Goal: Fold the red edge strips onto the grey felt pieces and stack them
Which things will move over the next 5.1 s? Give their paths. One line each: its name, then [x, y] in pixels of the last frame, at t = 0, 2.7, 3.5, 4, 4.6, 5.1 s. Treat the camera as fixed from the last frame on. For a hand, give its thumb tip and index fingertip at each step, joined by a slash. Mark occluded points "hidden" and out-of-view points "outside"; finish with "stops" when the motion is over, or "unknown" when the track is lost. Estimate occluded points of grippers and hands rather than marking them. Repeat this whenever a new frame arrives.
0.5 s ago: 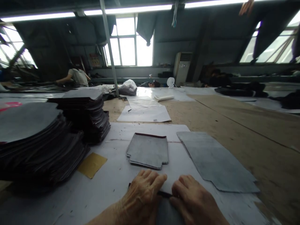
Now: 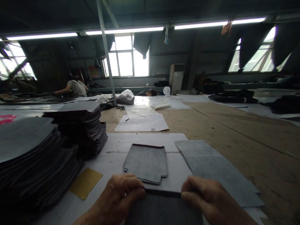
grey felt piece with red backing: [164, 211] [145, 166] stops
grey felt piece with red backing: [213, 169] [225, 171] [217, 171] [249, 166] outside outside
left hand: [142, 189]/[140, 200] [146, 157]/[150, 148] [199, 174]/[199, 167] [201, 178]/[197, 168] [183, 162]/[183, 168] [169, 222]/[174, 207]
right hand: [183, 190]/[187, 199] [194, 172]/[199, 170] [198, 162]/[199, 161] [240, 155]/[239, 156] outside outside

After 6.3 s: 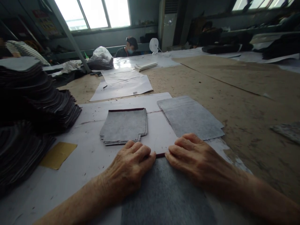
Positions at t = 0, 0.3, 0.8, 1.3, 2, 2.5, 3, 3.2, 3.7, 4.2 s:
grey felt piece with red backing: [164, 195] [159, 198] [151, 197] [141, 192] [136, 185] [146, 188] [164, 188] [182, 189] [185, 184] [186, 183]
left hand: [145, 160]/[158, 156] [148, 162]/[155, 162] [130, 161]/[144, 157] [133, 167]/[142, 162] [114, 177]/[128, 169] [113, 189]/[128, 175] unknown
right hand: [175, 159]/[166, 158] [164, 161]/[159, 163] [164, 165]/[154, 160] [154, 162]/[147, 156] [142, 163]/[128, 159] [142, 166]/[125, 162] [203, 171]/[185, 159] [202, 171]/[186, 159] [204, 168]/[188, 157] [202, 165]/[190, 157]

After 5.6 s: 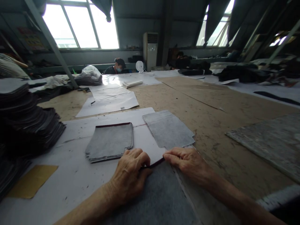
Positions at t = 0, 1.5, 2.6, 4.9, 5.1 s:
grey felt piece with red backing: [155, 199] [113, 143] [110, 140] stops
grey felt piece with red backing: [168, 129] [168, 129] [165, 128] [150, 206] [149, 199]
left hand: [148, 167]/[147, 167] [121, 138]/[122, 126] [166, 152]/[170, 142] [137, 180]/[140, 163] [135, 179]/[138, 166]

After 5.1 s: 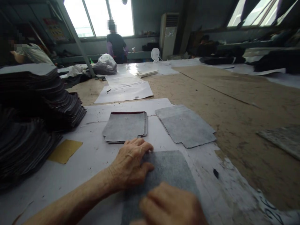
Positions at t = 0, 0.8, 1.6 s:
grey felt piece with red backing: [162, 184] [160, 188] [154, 190]
left hand: [150, 164]/[153, 153] [144, 158]/[157, 158] [139, 156]/[150, 150]

